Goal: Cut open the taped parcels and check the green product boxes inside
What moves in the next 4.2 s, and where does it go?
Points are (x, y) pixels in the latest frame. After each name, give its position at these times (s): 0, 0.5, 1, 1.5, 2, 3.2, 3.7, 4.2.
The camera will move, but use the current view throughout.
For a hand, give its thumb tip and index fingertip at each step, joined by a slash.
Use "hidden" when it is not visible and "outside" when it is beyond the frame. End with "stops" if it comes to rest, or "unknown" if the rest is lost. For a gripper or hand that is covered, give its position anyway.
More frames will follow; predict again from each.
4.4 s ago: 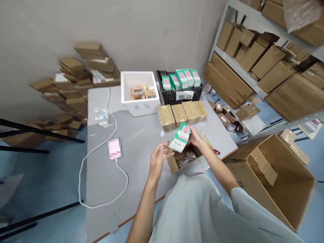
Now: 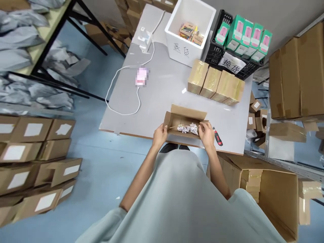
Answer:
open cardboard box with crumpled paper: (185, 125) (165, 131) (55, 186) outside outside outside outside hidden
strip of yellowish packing tape: (186, 126) (163, 134) (49, 196) outside outside hidden hidden hidden
left hand: (166, 126)/(168, 127) (146, 138)/(150, 137) (47, 211)/(62, 200) outside outside outside/(1, 212) outside outside
right hand: (200, 126)/(198, 124) (187, 131)/(189, 138) (77, 172)/(106, 160) outside/(29, 198) outside outside/(9, 186) outside outside/(17, 204)

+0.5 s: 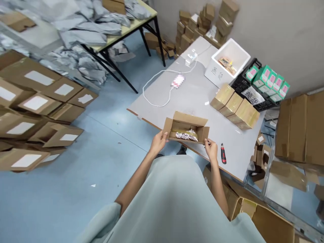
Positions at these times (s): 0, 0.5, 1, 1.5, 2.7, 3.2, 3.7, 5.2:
open cardboard box with crumpled paper: (186, 130) (85, 142) outside outside outside outside hidden hidden
strip of yellowish packing tape: (184, 131) (77, 148) outside outside hidden hidden hidden hidden
left hand: (168, 130)/(169, 131) (64, 163)/(77, 159) outside outside outside outside (2, 149)/(13, 152) (235, 144)/(225, 146)
right hand: (204, 137)/(202, 143) (112, 136)/(130, 137) (19, 145)/(48, 147) outside (4, 135)/(15, 133) outside (22, 147)/(37, 148) (243, 130)/(242, 127)

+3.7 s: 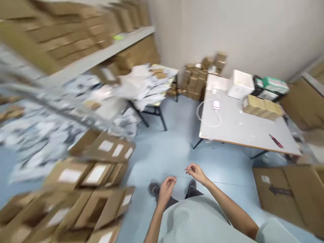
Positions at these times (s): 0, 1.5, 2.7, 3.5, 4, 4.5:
taped brown parcel with white label: (276, 111) (276, 111) (271, 123) (249, 130) (247, 127) (246, 127)
left hand: (178, 177)/(175, 181) (293, 117)/(284, 123) (260, 114)/(252, 118) (248, 132)/(238, 124) (246, 124)/(239, 128) unknown
right hand: (186, 171)/(189, 171) (283, 111)/(279, 111) (274, 127)/(276, 125) unknown

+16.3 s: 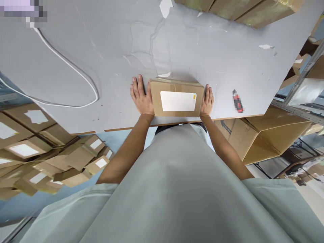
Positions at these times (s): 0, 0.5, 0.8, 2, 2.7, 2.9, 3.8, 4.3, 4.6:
taped brown parcel with white label: (177, 99) (178, 96) (179, 98) (181, 100) (179, 101) (179, 102) (172, 110) (189, 115) (191, 120)
left hand: (152, 90)/(150, 81) (156, 95)/(155, 84) (161, 112)/(159, 97) (166, 115)/(161, 95) (161, 104)/(157, 96) (165, 109)/(161, 100) unknown
right hand: (201, 98)/(200, 88) (204, 99)/(203, 89) (191, 113)/(194, 98) (192, 113)/(194, 98) (197, 107)/(198, 97) (192, 115)/(196, 99) (193, 108)/(193, 99) (216, 110)/(215, 102) (203, 125)/(204, 106)

